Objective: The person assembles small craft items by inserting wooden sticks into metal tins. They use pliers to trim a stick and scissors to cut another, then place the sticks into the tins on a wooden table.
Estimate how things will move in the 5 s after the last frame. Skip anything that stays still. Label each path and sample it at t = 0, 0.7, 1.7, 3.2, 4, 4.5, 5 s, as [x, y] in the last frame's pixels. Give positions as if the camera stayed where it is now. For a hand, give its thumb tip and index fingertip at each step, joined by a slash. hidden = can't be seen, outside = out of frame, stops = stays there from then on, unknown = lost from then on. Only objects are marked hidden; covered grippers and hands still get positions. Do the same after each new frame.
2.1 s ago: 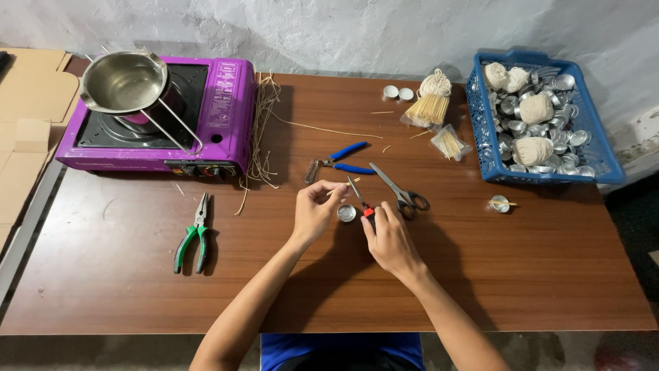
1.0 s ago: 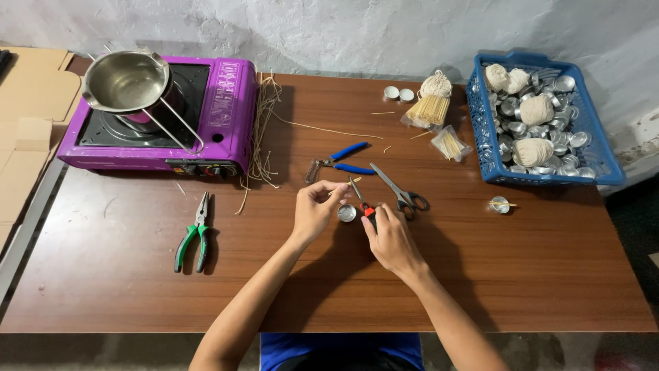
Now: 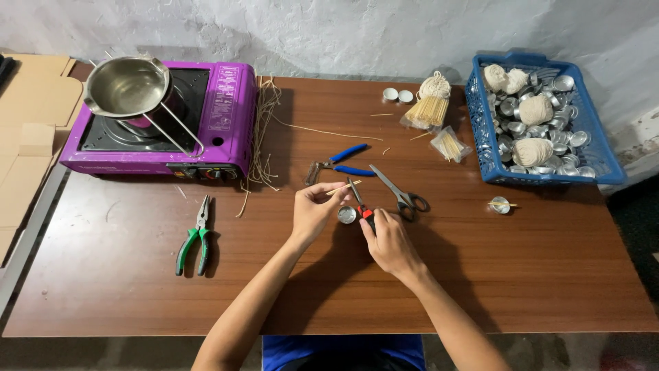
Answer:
red-handled needle-nose pliers: [367, 213] [373, 215] [373, 211] [370, 214] [437, 182] stops
thin wooden stick: [344, 188] [346, 192] [349, 190] [350, 190] [332, 196] stops
left hand: [352, 191]/[349, 182] [349, 190]/[351, 188] [354, 191]/[354, 192] [353, 191]/[352, 190] [330, 200]/[328, 196] [332, 199]/[330, 196] [327, 199]/[322, 184]
right hand: [359, 221]/[370, 227] [362, 225]/[373, 230] [363, 222]/[376, 222] [363, 224]/[372, 224] [433, 191]/[448, 195] [421, 175]/[428, 172] [390, 152]/[391, 150]

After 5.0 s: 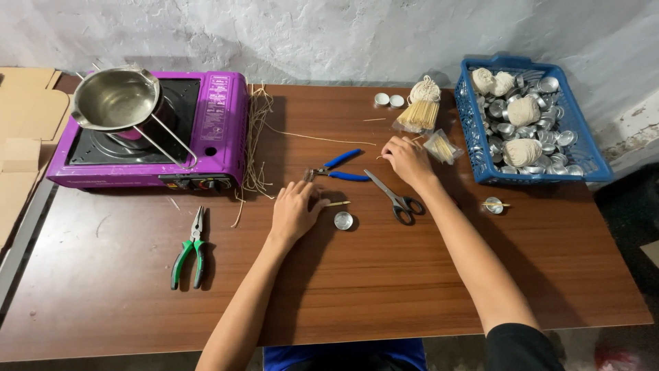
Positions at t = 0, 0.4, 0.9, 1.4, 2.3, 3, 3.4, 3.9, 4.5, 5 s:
thin wooden stick: [336, 204] [336, 204] [336, 204] [335, 203] [347, 203] [346, 203] [346, 200] [348, 198] [348, 199] [347, 204]
short piece of wick string: [380, 156] [340, 184] [328, 191] [315, 186] [338, 197] [339, 198] [344, 201] stops
left hand: [324, 206]/[319, 191] [327, 192]/[326, 180] [327, 191]/[326, 190] [314, 185]/[314, 182] [342, 197]/[335, 190] [340, 202]/[332, 191] [344, 205]/[331, 194] [349, 206]/[342, 191] [348, 205]/[342, 193] [346, 200]/[344, 191]
right hand: [384, 156]/[385, 154] [344, 192]/[344, 187] [331, 196]/[329, 192] [343, 208]/[344, 201] [350, 210]/[348, 201] [350, 207]/[348, 201] [351, 204]/[347, 199] [353, 202]/[350, 197] [352, 203]/[349, 200] [352, 208]/[349, 203]

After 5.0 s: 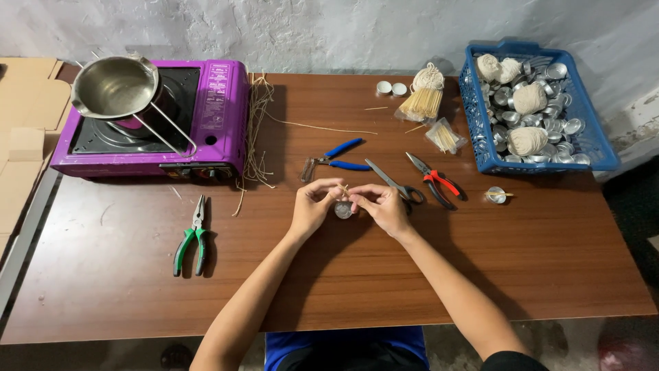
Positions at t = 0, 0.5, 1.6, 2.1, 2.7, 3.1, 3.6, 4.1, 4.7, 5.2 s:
short piece of wick string: [345, 189] [346, 193] [348, 196] stops
left hand: [345, 189]/[344, 179] [348, 191]/[347, 186] [352, 196]/[350, 194] [350, 199]/[347, 197] [346, 199]/[345, 196] [348, 201]/[344, 197] [346, 197]/[344, 193] [347, 195]/[344, 189] [349, 196]/[346, 190] [348, 196]/[347, 197]

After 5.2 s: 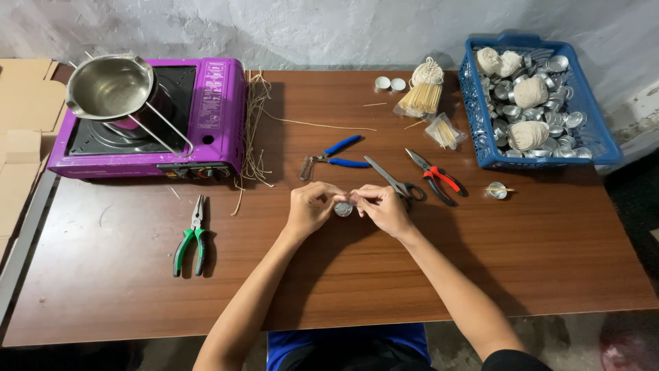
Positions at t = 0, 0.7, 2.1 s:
left hand: [347, 194]/[346, 194] [342, 192]/[341, 192] [330, 213]/[331, 202]

